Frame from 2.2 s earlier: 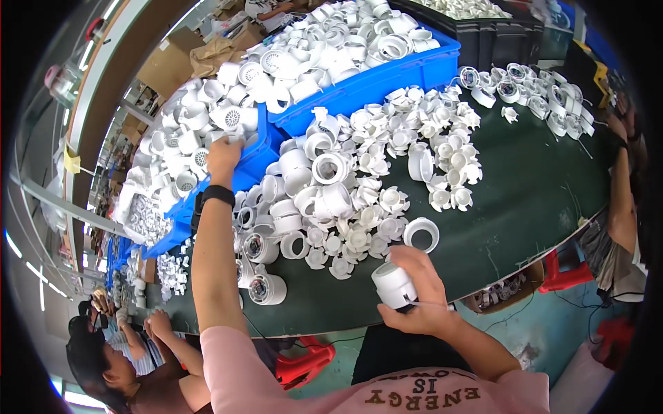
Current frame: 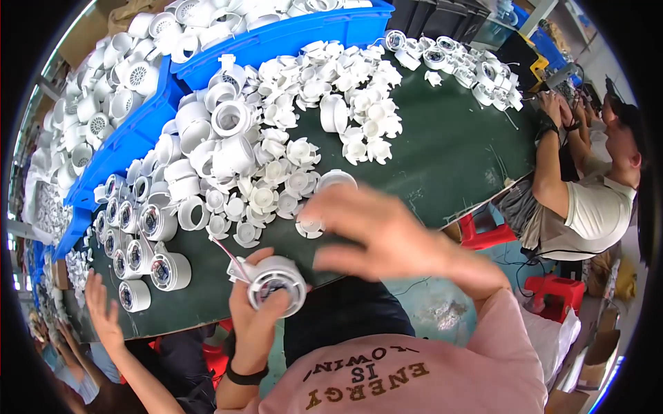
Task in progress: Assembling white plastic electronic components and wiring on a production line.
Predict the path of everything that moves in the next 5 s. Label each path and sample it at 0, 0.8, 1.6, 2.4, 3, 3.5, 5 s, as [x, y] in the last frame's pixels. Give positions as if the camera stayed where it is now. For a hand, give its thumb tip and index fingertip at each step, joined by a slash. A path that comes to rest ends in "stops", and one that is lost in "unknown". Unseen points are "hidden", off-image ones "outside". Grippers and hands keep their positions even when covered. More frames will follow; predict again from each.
white wired motor assembly: [273, 290] [179, 294] stops
white grille housing: [280, 285] [183, 289] [188, 286] stops
white wired motor module: [408, 58] [408, 61] [409, 61] [418, 84] stops
white wired motor module: [395, 40] [395, 40] [395, 40] [410, 58] [405, 59] [420, 56] [411, 157]
left hand: [281, 292]/[262, 252] [178, 287]/[173, 274] [204, 187]/[197, 152] [404, 12]/outside [394, 1]/outside [391, 3]/outside [308, 270]/[311, 259]
right hand: [331, 240]/[318, 201] [401, 65]/[412, 56] [395, 64]/[404, 40] [401, 63]/[407, 52] [399, 62]/[396, 51] [425, 53]/[409, 55] [426, 165]/[422, 135]

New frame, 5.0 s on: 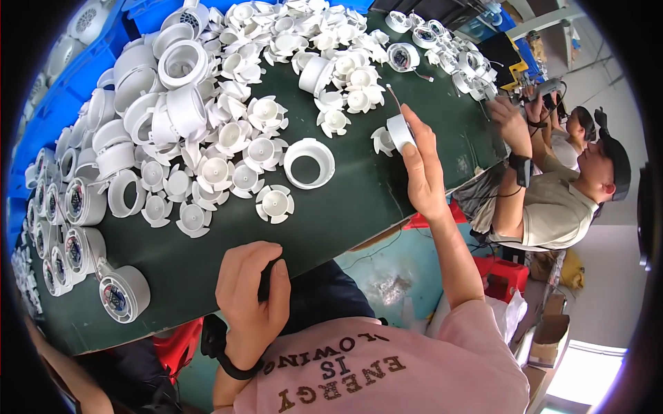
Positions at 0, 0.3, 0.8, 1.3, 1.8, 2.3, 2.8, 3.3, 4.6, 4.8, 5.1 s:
white wired motor module: [401, 134] [394, 132] [320, 236] [235, 297] [212, 297] [235, 304] [272, 320] [264, 224] [219, 164] [224, 141] [216, 150]
white fan impeller: [383, 141] [384, 140] [310, 264] [267, 305] [239, 287] hidden hidden hidden hidden hidden hidden
white plastic ring sleeve: [316, 75] [316, 75] [316, 75] [323, 69] [258, 270] [265, 279] [287, 300] [263, 193] [208, 168] [205, 148] [197, 158]
white grille housing: hidden hidden hidden hidden hidden hidden hidden hidden [87, 102] [125, 200] [125, 177]
left hand: [271, 262]/[275, 250] [278, 265]/[277, 250] [251, 275]/[288, 240] [231, 301]/[241, 261] [210, 288]/[214, 251] [242, 307]/[227, 252] [283, 314]/[259, 259] [290, 255]/[233, 186] [71, 85]/[80, 70] [81, 205]/[101, 147] [133, 172]/[93, 140]
right hand: [410, 144]/[406, 111] [399, 144]/[398, 111] [351, 247]/[303, 193] [315, 72]/[319, 52] [264, 298]/[246, 231] [263, 291]/[258, 250] [303, 302]/[237, 258] [289, 274]/[307, 188] [218, 208]/[200, 161] [198, 206]/[202, 108] [206, 184]/[208, 113]

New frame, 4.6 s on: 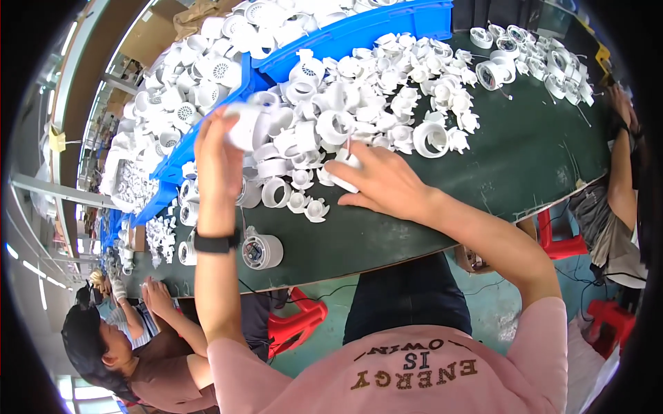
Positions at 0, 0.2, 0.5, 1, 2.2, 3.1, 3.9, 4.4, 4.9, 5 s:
white wired motor module: [347, 172] [340, 154] [337, 160] [336, 187] [360, 248] [367, 236] [361, 255] [355, 252] [268, 262] [260, 262]
white plastic ring sleeve: [340, 174] [328, 159] [322, 166] [316, 192] [335, 251] hidden hidden hidden hidden hidden
white grille housing: [247, 126] [278, 185] [280, 172] [294, 194] [327, 254] [349, 232] [351, 245] [349, 242] [269, 257] [262, 257]
left hand: [232, 116]/[235, 106] [247, 182]/[262, 153] [284, 170]/[256, 149] [280, 198]/[294, 160] [336, 268]/[313, 214] [353, 251]/[331, 208] [365, 269]/[347, 222] [358, 260]/[348, 222] [267, 257]/[260, 243] [257, 256]/[253, 246]
right hand: [346, 203]/[333, 168] [325, 192]/[325, 135] [331, 180]/[330, 138] [318, 229]/[321, 155] [364, 289]/[361, 214] [362, 270]/[369, 214] [371, 272]/[364, 227] [365, 267]/[361, 226] [462, 161]/[461, 130] [486, 118]/[488, 86]

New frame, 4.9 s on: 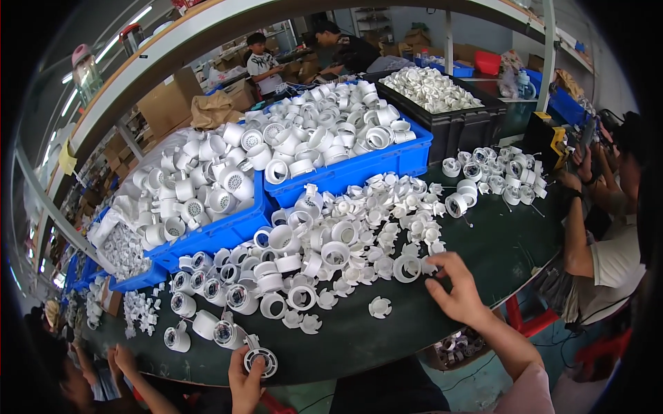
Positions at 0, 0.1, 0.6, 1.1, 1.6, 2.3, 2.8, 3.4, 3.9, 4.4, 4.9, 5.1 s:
white wired motor module: [456, 205] [456, 205] [456, 204] [473, 239] [473, 263] [413, 287] [413, 287] [401, 279] [399, 283] [362, 355] [356, 368] [337, 345]
white wired motor module: [260, 363] [252, 363] [231, 346] stops
white grille housing: [260, 359] [253, 358] [240, 346] stops
white fan impeller: [380, 307] [380, 307] [380, 307] [380, 307] [406, 298] [400, 295] [400, 295] [401, 286] [400, 287] [384, 331] [362, 380] [352, 351]
white plastic ring sleeve: [407, 268] [407, 268] [407, 268] [407, 268] [407, 268] [407, 268] [407, 268] [407, 268] [407, 268] [407, 268] [409, 252] [384, 326]
left hand: [259, 359]/[252, 347] [249, 357]/[245, 348] [233, 347]/[214, 337] [374, 354]/[372, 317] [411, 342]/[414, 303] [376, 356]/[372, 335] unknown
right hand: [432, 282]/[432, 259] [452, 244]/[455, 217] [456, 217]/[461, 192] [464, 249]/[480, 228] [462, 273]/[475, 244] [413, 296]/[418, 268] [425, 289]/[431, 282] [410, 282]/[407, 258] [408, 286]/[405, 260] [380, 355]/[366, 333] [418, 270]/[415, 259] [402, 312]/[393, 328]

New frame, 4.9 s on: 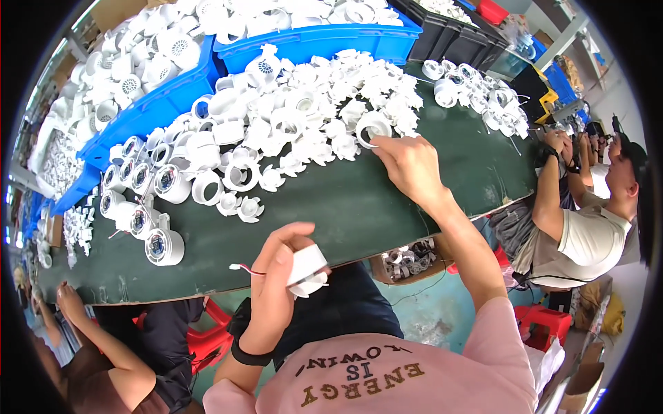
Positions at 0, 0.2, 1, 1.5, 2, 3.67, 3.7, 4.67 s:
white wired motor module: [304, 265] [279, 233] [283, 231] [284, 234] [292, 234] [291, 246] [291, 247] [286, 230]
white fan impeller: [310, 284] [297, 243] hidden hidden hidden hidden hidden hidden
white plastic ring sleeve: [373, 129] [340, 209] [322, 233] [320, 233] [317, 234] [320, 247] [320, 248] [305, 229]
left hand: [282, 246]/[312, 230] [253, 213]/[286, 196] [290, 219]/[293, 212] [288, 217]/[297, 216] [293, 219]/[301, 216] [286, 223]/[302, 225] [286, 224]/[302, 227] [289, 209]/[296, 201]
right hand: [381, 153]/[379, 140] [365, 193]/[349, 215] [316, 255]/[323, 212] [320, 255]/[319, 215] [315, 255]/[319, 212] [321, 270]/[320, 219] [322, 272]/[320, 221] [314, 264]/[317, 206]

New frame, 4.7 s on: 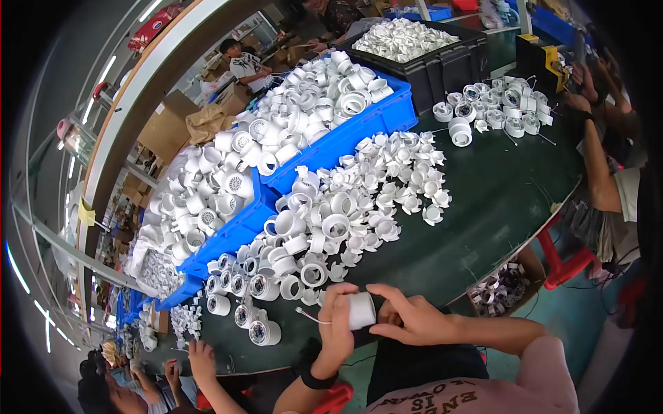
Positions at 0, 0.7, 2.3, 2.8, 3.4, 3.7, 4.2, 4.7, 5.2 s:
white wired motor module: [350, 313] [407, 290] [391, 342] [391, 338] [289, 345] [267, 334] [265, 329] [263, 323] hidden
white plastic ring sleeve: [364, 309] [394, 281] [374, 340] hidden hidden hidden hidden hidden hidden
white grille housing: [238, 184] [237, 184] [354, 335] [359, 337] [290, 338] [276, 332] [262, 319] stops
white wired motor assembly: [460, 131] [460, 131] [460, 131] [460, 131] [459, 130] [471, 132] [489, 168] [457, 260] [458, 238]
white grille housing: hidden hidden hidden hidden hidden hidden hidden [246, 189] [268, 213]
left hand: [348, 298]/[356, 289] [248, 209]/[230, 199] [348, 328]/[364, 311] [377, 352]/[357, 315] [281, 336]/[279, 323] [261, 328]/[262, 322] [268, 263]/[256, 252] [246, 195]/[238, 187] [278, 220]/[257, 203]
right hand: [376, 333]/[371, 290] [399, 305]/[402, 262] [385, 366]/[378, 319] [385, 364]/[380, 315] [458, 141]/[453, 118] [462, 136]/[471, 118] [487, 159]/[487, 149] [466, 254]/[459, 238] [459, 259]/[464, 220]

